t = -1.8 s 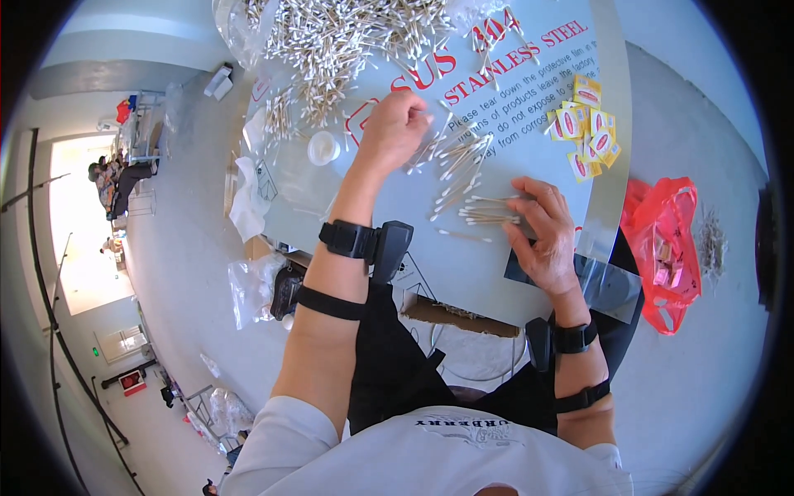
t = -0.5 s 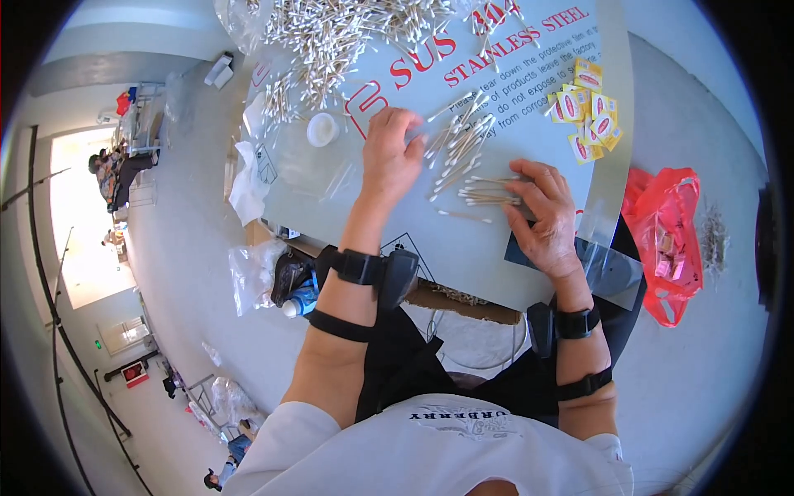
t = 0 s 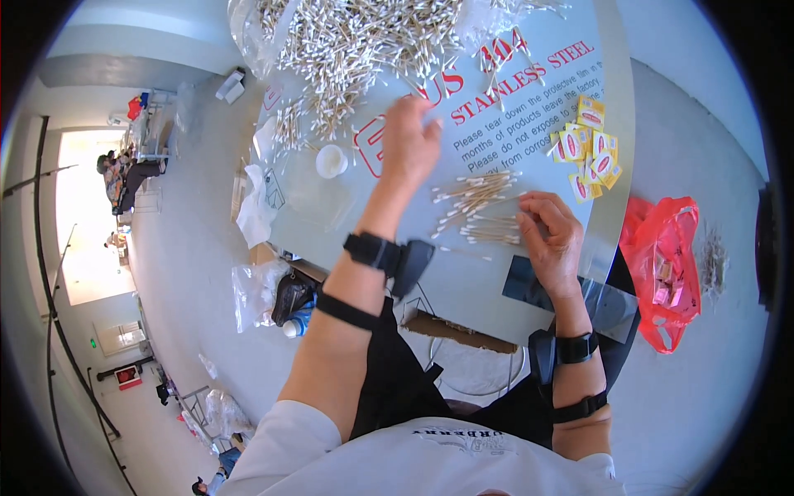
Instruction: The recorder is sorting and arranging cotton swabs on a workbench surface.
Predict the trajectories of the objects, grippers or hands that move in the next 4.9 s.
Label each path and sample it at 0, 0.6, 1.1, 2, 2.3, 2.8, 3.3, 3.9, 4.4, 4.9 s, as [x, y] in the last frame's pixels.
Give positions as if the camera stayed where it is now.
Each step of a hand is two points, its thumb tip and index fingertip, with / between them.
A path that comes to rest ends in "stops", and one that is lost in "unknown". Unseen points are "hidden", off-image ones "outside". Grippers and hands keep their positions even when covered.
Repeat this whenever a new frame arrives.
left hand: [438, 119]/[428, 107] [415, 76]/[405, 77] [408, 113]/[414, 111] [413, 149]/[422, 141] [418, 147]/[421, 136] [406, 142]/[407, 137] [406, 151]/[406, 144] [404, 175]/[399, 170] [417, 150]/[410, 144] [425, 328]/[422, 322]

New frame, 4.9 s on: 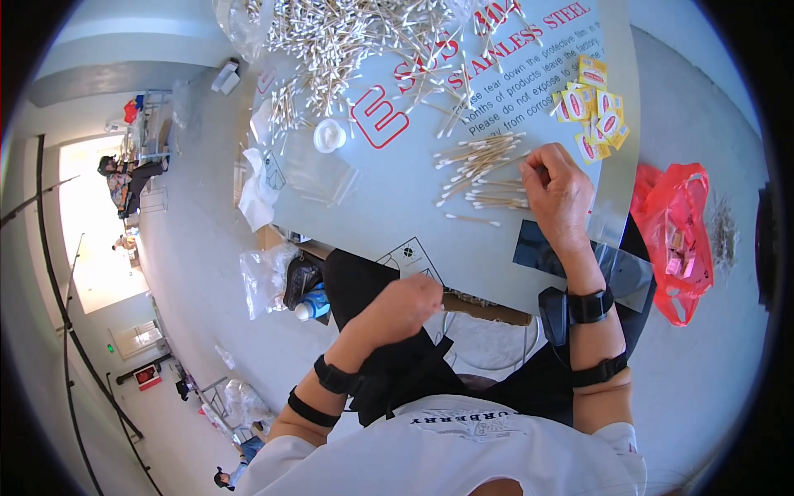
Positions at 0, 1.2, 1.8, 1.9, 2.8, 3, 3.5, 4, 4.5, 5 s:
left hand: [434, 301]/[431, 295] [433, 97]/[437, 87] [463, 113]/[464, 102] [419, 92]/[418, 77] [428, 103]/[427, 101] [413, 42]/[379, 36] [417, 66]/[414, 58] [389, 63]/[393, 67] [435, 107]/[430, 102] [456, 88]/[464, 89]

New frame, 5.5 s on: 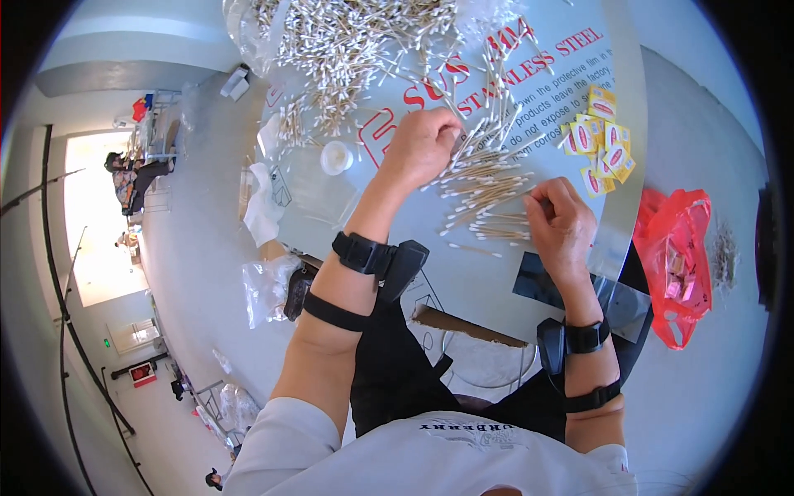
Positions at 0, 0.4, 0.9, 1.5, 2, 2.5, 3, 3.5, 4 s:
handful of cotton swabs: hidden [329, 53] [351, 52] [389, 53] [401, 66] [392, 83] [392, 83] [392, 83] hidden
left hand: [453, 134]/[457, 129] [349, 70]/[331, 48] [324, 36]/[314, 26] [383, 65]/[371, 45] [373, 60]/[378, 43] [421, 141]/[412, 143] [427, 279]/[424, 276] [416, 160]/[413, 150] [424, 98]/[415, 84]

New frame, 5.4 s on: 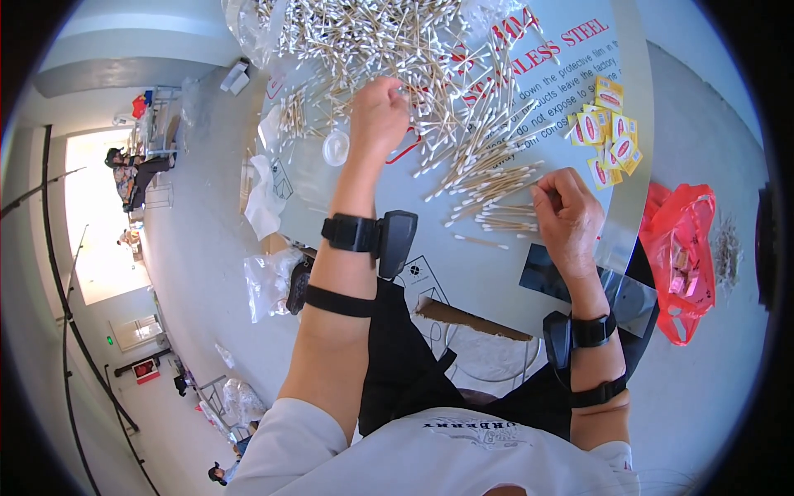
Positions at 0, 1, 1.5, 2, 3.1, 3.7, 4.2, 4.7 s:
left hand: [397, 95]/[395, 82] [426, 58]/[421, 51] [379, 82]/[391, 73] [350, 106]/[356, 101] [364, 117]/[368, 108] [375, 98]/[378, 98] [432, 288]/[430, 281] [411, 111]/[408, 99]

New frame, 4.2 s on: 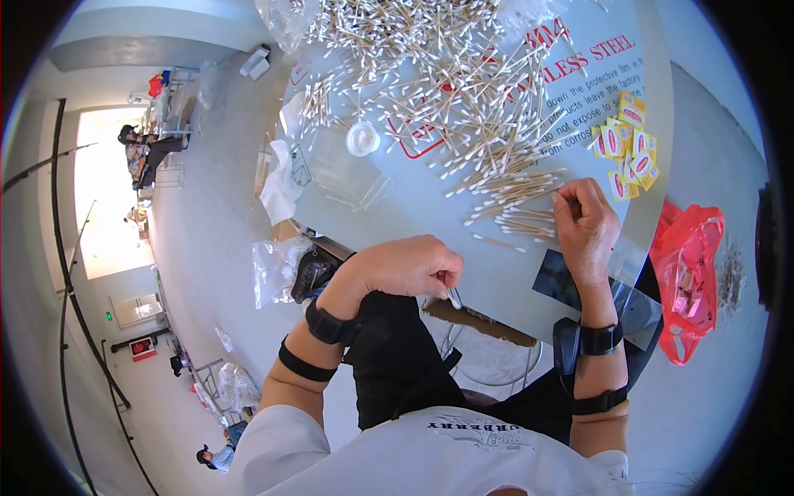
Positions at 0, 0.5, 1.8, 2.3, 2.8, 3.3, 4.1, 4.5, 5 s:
single cotton swab: [499, 243] [499, 243] [499, 243] [499, 243] [499, 243] [499, 243] [503, 285] [505, 301] [505, 301]
left hand: [443, 286]/[442, 278] [433, 106]/[431, 95] [493, 73]/[496, 59] [465, 73]/[462, 57] [475, 236]/[474, 220] [502, 248]/[506, 249] [498, 263]/[498, 222] [507, 240]/[513, 214] [511, 240]/[514, 227]
right hand: [560, 196]/[569, 201] [561, 197]/[570, 201] [557, 198]/[567, 202] [557, 201]/[566, 204] [575, 249]/[584, 237] [580, 240]/[581, 231] [553, 263]/[565, 242] [553, 248]/[555, 230] [550, 241]/[554, 233]

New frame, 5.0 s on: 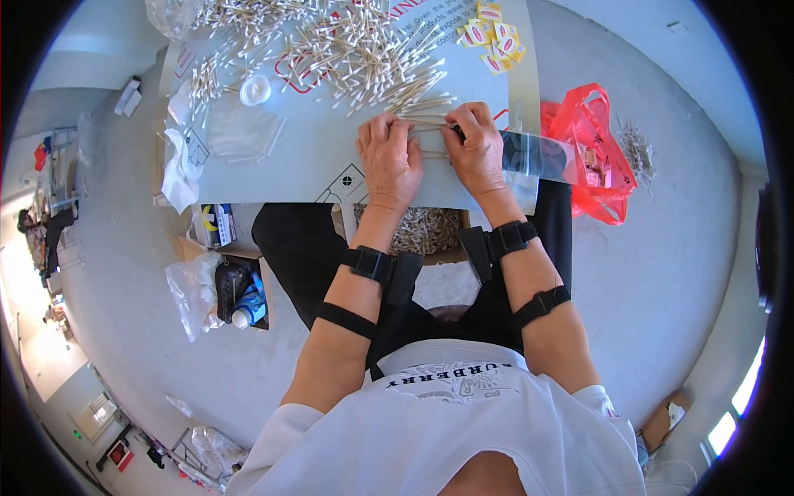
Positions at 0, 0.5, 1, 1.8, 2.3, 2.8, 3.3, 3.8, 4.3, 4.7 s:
small bunch of aligned cotton swabs: [427, 122] [428, 129] [428, 129] [435, 136] [432, 135] [436, 136] [434, 140] [429, 147] stops
left hand: [413, 142]/[412, 127] [413, 142]/[414, 126] [416, 142]/[415, 126] [421, 144]/[419, 131] [421, 142]/[419, 125] [429, 143]/[420, 125] [428, 153]/[417, 124] [389, 125]/[384, 113] [394, 128]/[394, 122] [411, 133]/[414, 128]
right hand: [449, 131]/[451, 121] [448, 136]/[451, 129] [442, 126]/[445, 117] [447, 105]/[446, 92] [445, 111]/[445, 103] [455, 90]/[453, 84] [441, 115]/[438, 108] [435, 92]/[425, 85] [438, 97]/[424, 90] [459, 117]/[449, 108]

